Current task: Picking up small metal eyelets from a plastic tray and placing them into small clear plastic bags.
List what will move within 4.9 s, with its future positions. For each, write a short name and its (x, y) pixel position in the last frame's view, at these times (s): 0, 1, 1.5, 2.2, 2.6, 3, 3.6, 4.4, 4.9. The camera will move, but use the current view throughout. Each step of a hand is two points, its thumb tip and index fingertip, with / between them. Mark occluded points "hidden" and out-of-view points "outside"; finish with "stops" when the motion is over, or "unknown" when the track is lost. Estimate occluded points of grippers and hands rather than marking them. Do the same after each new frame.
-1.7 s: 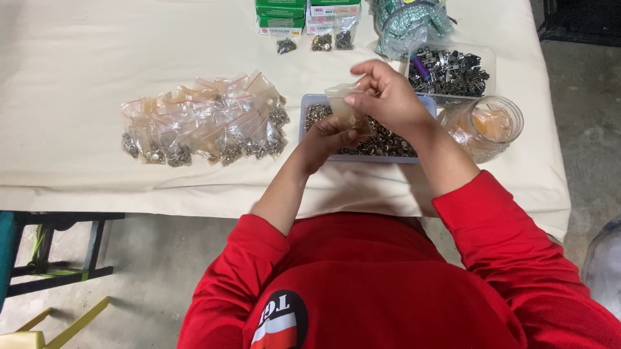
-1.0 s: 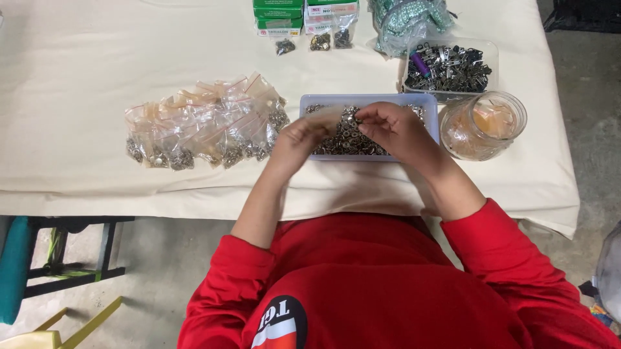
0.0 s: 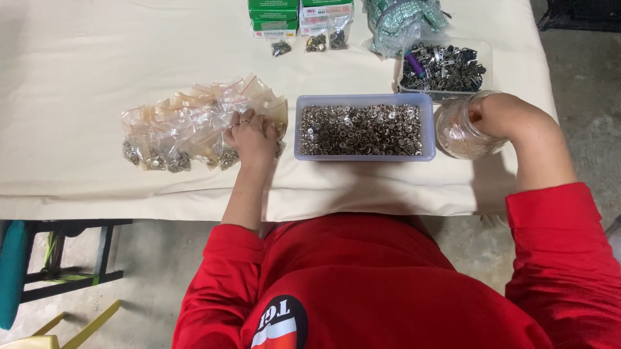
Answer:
small clear zip bag: hidden (402, 117) (356, 152) (354, 167) (365, 159) (368, 154) (347, 204) (320, 135) (330, 120)
left hand: (269, 127)/(269, 121) (366, 157)/(374, 147) (341, 154)/(341, 151) (361, 171)/(357, 156) (346, 164)/(351, 160) (339, 157)/(339, 141) (360, 199)/(371, 184) (327, 136)/(327, 118) (333, 127)/(334, 105)
right hand: (487, 124)/(468, 125) (413, 111)/(418, 108) (405, 132)/(399, 118) (364, 165)/(361, 161) (385, 152)/(384, 146) (394, 150)/(390, 143) (359, 208)/(369, 212) (367, 147)/(353, 122) (368, 136)/(362, 129)

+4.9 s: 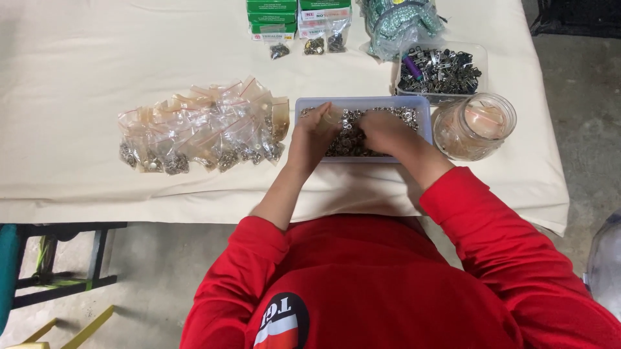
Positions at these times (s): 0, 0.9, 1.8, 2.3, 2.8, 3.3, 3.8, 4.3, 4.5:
handful of metal eyelets: hidden (375, 118) (359, 115) (354, 117) (359, 113) (369, 113) (357, 113) (367, 110) (359, 112)
left hand: (333, 127)/(334, 106) (348, 135)/(342, 113) (357, 134)/(348, 110) (355, 135)/(345, 112) (349, 131)/(344, 111) stops
right hand: (368, 137)/(362, 130) (375, 118)/(372, 108) (358, 116)/(353, 106) (356, 123)/(348, 111) (361, 113)/(355, 103) (365, 109)/(360, 100) (356, 120)/(345, 109) (368, 113)/(360, 101) (358, 120)/(349, 108)

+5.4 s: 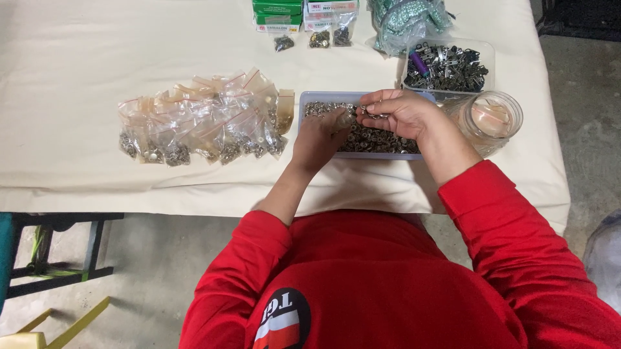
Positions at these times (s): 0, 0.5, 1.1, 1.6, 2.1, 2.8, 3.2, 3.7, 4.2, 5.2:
handful of metal eyelets: (372, 112) (360, 110) (358, 114) (370, 106) (357, 111) (355, 112) (362, 112) (363, 110) (357, 110) hidden
left hand: (352, 124)/(348, 112) (353, 125)/(352, 116) (350, 125)/(350, 112) (352, 127)/(347, 111) (351, 126)/(344, 110) (350, 125)/(349, 112) (349, 125)/(345, 108) (350, 125)/(345, 111) (348, 124)/(344, 108) (348, 127)/(342, 123)
right hand: (367, 111)/(361, 101) (356, 115)/(348, 107) (362, 117)/(349, 106) (375, 114)/(363, 99) (359, 114)/(352, 104) (353, 117)/(346, 104) (366, 111)/(359, 102) (366, 109)/(358, 99) (360, 109)/(349, 98) (347, 82)/(327, 91)

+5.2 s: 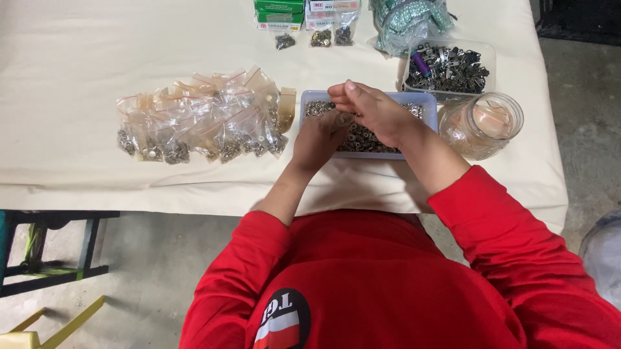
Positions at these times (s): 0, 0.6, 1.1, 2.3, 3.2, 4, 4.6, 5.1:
handful of metal eyelets: hidden hidden (380, 115) (358, 112) (352, 113) (359, 111) (352, 111) (351, 109)
left hand: (349, 126)/(344, 122) (347, 126)/(344, 107) (348, 127)/(345, 107) (349, 126)/(349, 111) (346, 127)/(344, 108) stops
right hand: (350, 81)/(330, 90) (378, 139)/(373, 127) (381, 111)/(379, 104) (357, 119)/(349, 108) (357, 114)/(349, 104) (361, 112)/(352, 101) (360, 113)/(348, 100) (357, 103)/(342, 98)

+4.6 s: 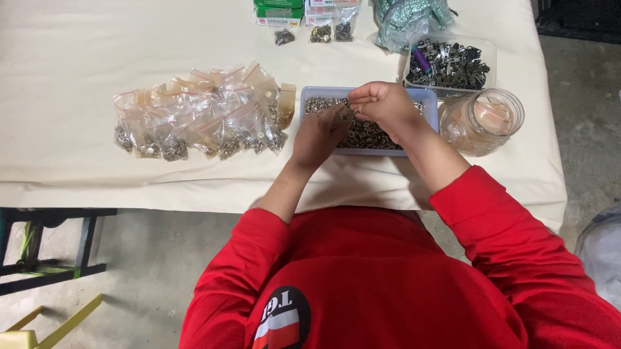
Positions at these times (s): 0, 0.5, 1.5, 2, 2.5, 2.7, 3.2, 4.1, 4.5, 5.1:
small clear zip bag: (340, 116) (340, 116) (334, 118) (361, 122) (357, 123) (357, 130) (307, 124) (284, 119) stops
left hand: (346, 121)/(345, 103) (345, 120)/(345, 104) (350, 122)/(349, 103) (376, 141)/(373, 130) (369, 150)/(370, 147) (363, 150)/(363, 147) (310, 125)/(313, 122) (272, 123)/(261, 102) (297, 121)/(289, 100) (357, 146)/(366, 133)
right hand: (361, 108)/(349, 96) (359, 98)/(344, 93) (371, 119)/(349, 102) (366, 107)/(365, 108) (364, 122)/(360, 117) (366, 125)/(368, 123) (381, 148)/(378, 138) (513, 113)/(510, 109) (490, 134)/(487, 140) (537, 106)/(534, 98)

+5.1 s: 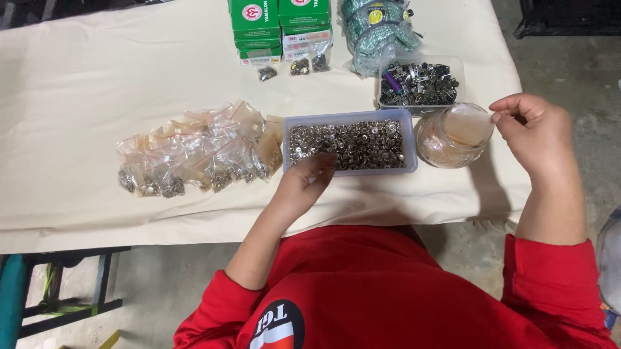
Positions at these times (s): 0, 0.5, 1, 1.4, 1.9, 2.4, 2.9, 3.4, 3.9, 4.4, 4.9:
small clear zip bag: (468, 126) (351, 170) (342, 171) (320, 175) (314, 172) (322, 176) (336, 180) (341, 191) (337, 206) (333, 221) (330, 202)
small clear zip bag: (468, 126) (352, 167) (354, 168) (478, 103) (455, 127) stops
left hand: (329, 172)/(337, 158) (330, 159)/(360, 169) (341, 173)/(343, 169) (311, 166)/(309, 180) (316, 171)/(314, 172) (327, 176)/(323, 176) (343, 181)/(346, 170) (348, 182)/(361, 173) (347, 201)/(361, 183) (337, 242)/(350, 214) (337, 219)/(346, 198)
right hand: (498, 117)/(493, 110) (361, 195)/(350, 197) (349, 175)/(357, 182) (492, 114)/(491, 108) (464, 118)/(473, 102) (338, 175)/(334, 163) (343, 180)/(345, 177) (345, 192)/(344, 189) (338, 226)/(343, 231) (333, 225)/(346, 237) (326, 213)/(330, 219)

